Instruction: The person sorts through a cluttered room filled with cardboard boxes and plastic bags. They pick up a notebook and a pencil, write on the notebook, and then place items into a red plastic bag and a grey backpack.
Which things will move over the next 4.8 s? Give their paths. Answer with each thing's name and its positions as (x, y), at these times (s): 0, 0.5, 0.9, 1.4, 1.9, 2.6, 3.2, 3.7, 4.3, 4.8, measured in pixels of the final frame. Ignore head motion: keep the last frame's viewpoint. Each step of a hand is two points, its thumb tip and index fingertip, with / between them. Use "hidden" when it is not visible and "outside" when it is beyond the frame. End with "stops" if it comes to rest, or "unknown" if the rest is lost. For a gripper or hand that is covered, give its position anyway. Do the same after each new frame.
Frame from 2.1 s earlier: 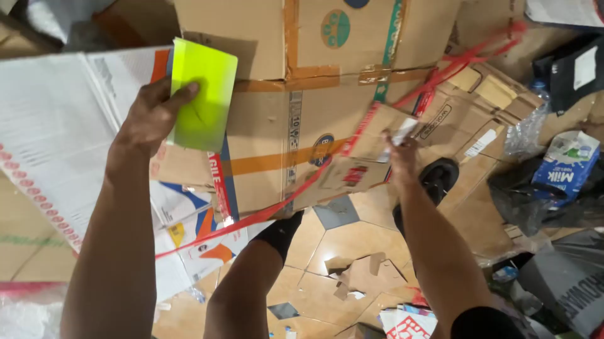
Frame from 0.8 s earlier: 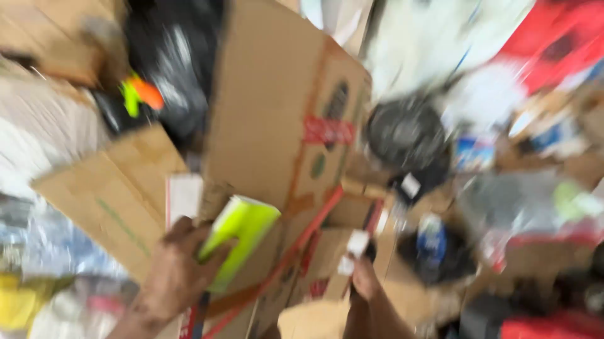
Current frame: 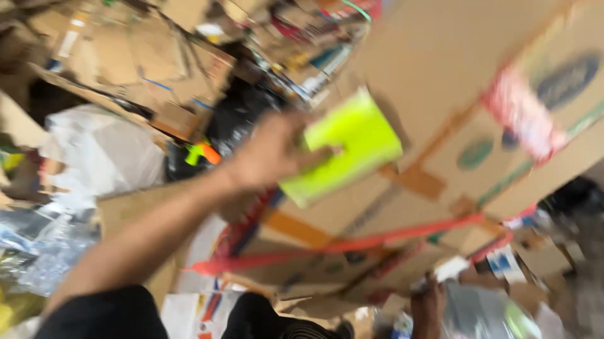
bundle of flattened cardboard with red strap: (415, 160) outside outside outside hidden hidden hidden hidden hidden hidden
neon green notebook: (344, 148) outside (164, 129) (245, 152) (312, 212) (370, 260) (441, 269) (424, 266) (420, 271) (519, 311)
clear plastic bag of plastic items: (491, 315) (491, 315) (491, 315) (491, 315) (491, 315) (491, 315) (491, 315) (491, 315) (490, 280) (506, 334)
left hand: (329, 148)/(321, 131) outside (154, 122)/(163, 124) (238, 148)/(244, 144) (312, 203)/(314, 205) (374, 250)/(373, 253) (446, 261)/(441, 265) (430, 261)/(422, 264) (426, 266)/(417, 269) (525, 315)/(524, 309)
right hand: (422, 277)/(424, 269) outside (362, 207)/(365, 202) outside/(377, 337) outside outside (436, 332)/(436, 334) (501, 320)/(507, 335) (520, 317)/(523, 316) (453, 338)/(460, 336)

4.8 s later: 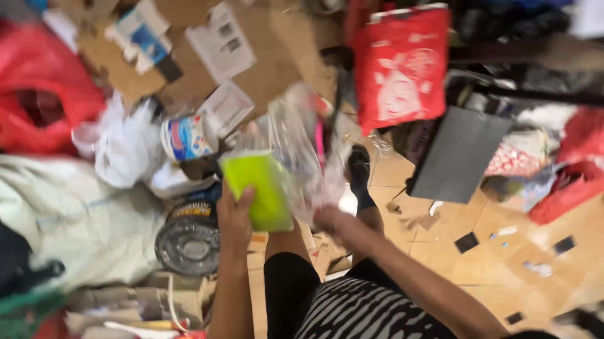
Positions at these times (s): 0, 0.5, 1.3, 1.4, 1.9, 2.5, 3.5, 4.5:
neon green notebook: (257, 190) (383, 264) (395, 302) (370, 290) (346, 212) (354, 218) (498, 237) (496, 227)
clear plastic bag of plastic items: (297, 151) (372, 277) outside outside (532, 286) outside stops
left hand: (256, 189)/(252, 170) (392, 260)/(377, 245) (398, 299)/(392, 278) (373, 285)/(371, 276) (348, 212)/(346, 208) (358, 212)/(355, 201) (441, 207)/(478, 200) (501, 236)/(484, 205)
right hand: (326, 233)/(320, 225) outside outside (520, 333)/(525, 328) (458, 227)/(458, 224) (495, 195)/(514, 180) (516, 304)/(537, 297) (561, 278)/(561, 266)

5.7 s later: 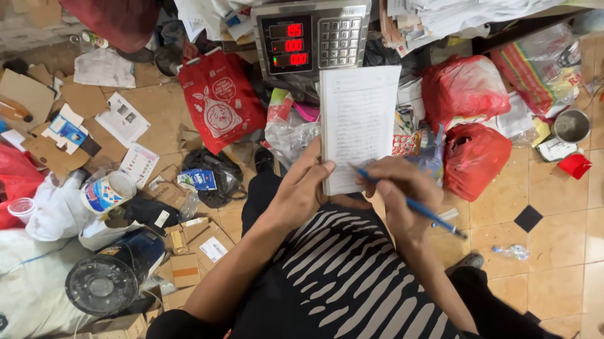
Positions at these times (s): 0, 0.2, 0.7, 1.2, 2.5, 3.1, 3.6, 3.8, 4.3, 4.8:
neon green notebook: (359, 129) (372, 123) (391, 116) (386, 118) (375, 118) (366, 118) (369, 116) (367, 116) (365, 116) (372, 122)
blue pencil: (411, 202) (414, 233) (446, 279) (441, 272) (435, 268) (433, 265) (440, 265) (437, 265) (437, 264) (438, 269)
left hand: (331, 166)/(344, 131) (337, 174)/(350, 136) (347, 201)/(364, 157) (350, 202)/(363, 153) (341, 200)/(356, 152) (337, 200)/(352, 154) (338, 202)/(348, 152) (336, 200)/(351, 151) (336, 201)/(352, 153) (341, 204)/(358, 164)
right hand: (383, 180)/(379, 172) (369, 193)/(380, 185) (372, 222)/(400, 218) (370, 216)/(396, 214) (369, 215)/(391, 212) (369, 213)/(392, 210) (376, 214)/(399, 212) (373, 215)/(396, 210) (374, 214)/(397, 211) (379, 216)/(402, 214)

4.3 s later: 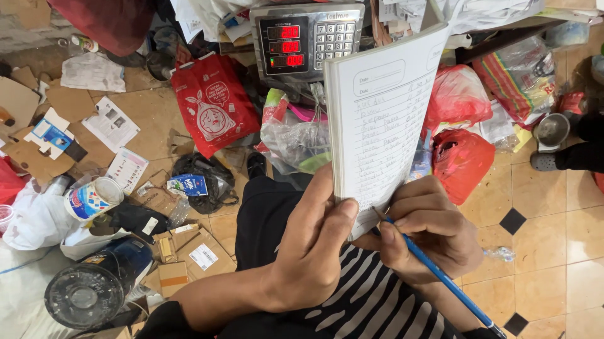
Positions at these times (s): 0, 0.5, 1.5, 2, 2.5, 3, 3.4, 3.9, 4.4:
neon green notebook: (381, 127) (386, 133) (412, 142) (381, 121) (378, 115) (378, 116) (376, 119) (367, 113) (370, 112)
blue pencil: (442, 275) (441, 280) (502, 214) (517, 284) (439, 273) (436, 269) (438, 270) (442, 266) (445, 264)
left hand: (347, 207)/(365, 162) (350, 211)/(368, 173) (366, 200)/(350, 130) (359, 189)/(340, 135) (359, 205)/(341, 149) (359, 207)/(340, 150) (357, 209)/(333, 145) (354, 205)/(325, 140) (356, 204)/(330, 142)
right hand: (381, 223)/(405, 221) (385, 225)/(409, 224) (454, 164)/(514, 147) (490, 246)/(467, 199) (386, 221)/(412, 215) (383, 215)/(408, 211) (387, 217)/(411, 214) (390, 217)/(412, 213) (392, 213)/(414, 208)

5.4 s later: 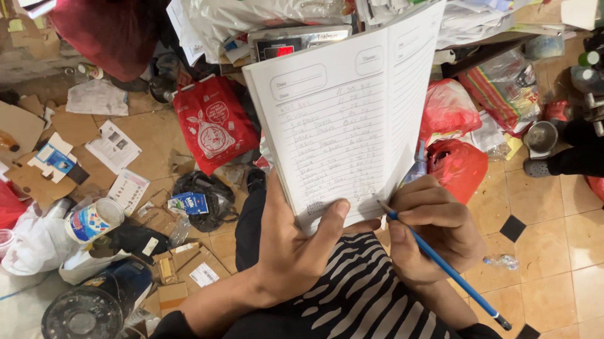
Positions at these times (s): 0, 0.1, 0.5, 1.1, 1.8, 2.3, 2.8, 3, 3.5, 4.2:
neon green notebook: (344, 121) (345, 123) (340, 127) (335, 129) (337, 135) (310, 128) (284, 167) (316, 189) (331, 201) (339, 195)
blue pencil: (444, 264) (441, 266) (441, 266) (440, 263) (448, 269) (479, 217) (390, 185) (389, 190) (398, 203) hidden
left hand: (341, 208)/(311, 152) (340, 207)/(312, 154) (340, 207)/(314, 151) (340, 206)/(314, 154) (343, 210)/(320, 162) (302, 189)/(281, 143) (269, 199)/(252, 167) (292, 212)/(282, 180) (312, 185)/(333, 189) (321, 177)/(344, 187)
right hand: (393, 218)/(411, 214) (391, 218)/(409, 214) (388, 218)/(405, 212) (390, 217)/(406, 214) (398, 222)/(413, 216) (464, 170)/(451, 165) (375, 170)/(362, 163) (361, 185)/(358, 179) (363, 202)/(373, 185) (356, 212)/(355, 200)

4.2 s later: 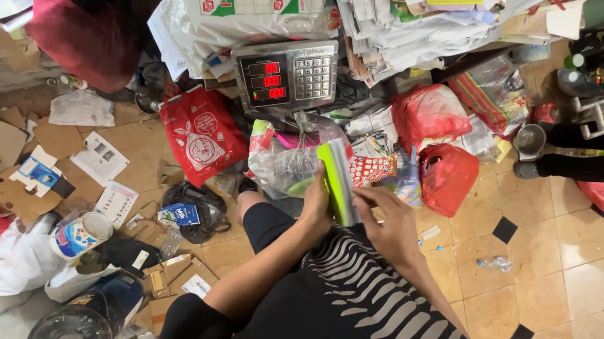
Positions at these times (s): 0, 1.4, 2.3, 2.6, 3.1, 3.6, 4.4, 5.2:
neon green notebook: (338, 182) (272, 190) (266, 210) (259, 212) (255, 199) (249, 213) (249, 217) (244, 229)
clear plastic bag of plastic items: (294, 155) (294, 155) (351, 164) (355, 156) (337, 160) (356, 175) (383, 179) (372, 132)
left hand: (317, 163)/(339, 172) (263, 170)/(288, 183) (250, 188)/(278, 201) (244, 189)/(271, 197) (250, 185)/(268, 195) (243, 188)/(261, 194) (246, 196)/(261, 206) (240, 215)/(256, 223)
right hand: (358, 200)/(357, 188) (349, 175)/(337, 190) (361, 152)/(367, 150) (364, 157)/(367, 152) (363, 174)/(365, 166) (397, 192)/(397, 185) (428, 175)/(433, 170) (413, 144)/(410, 139)

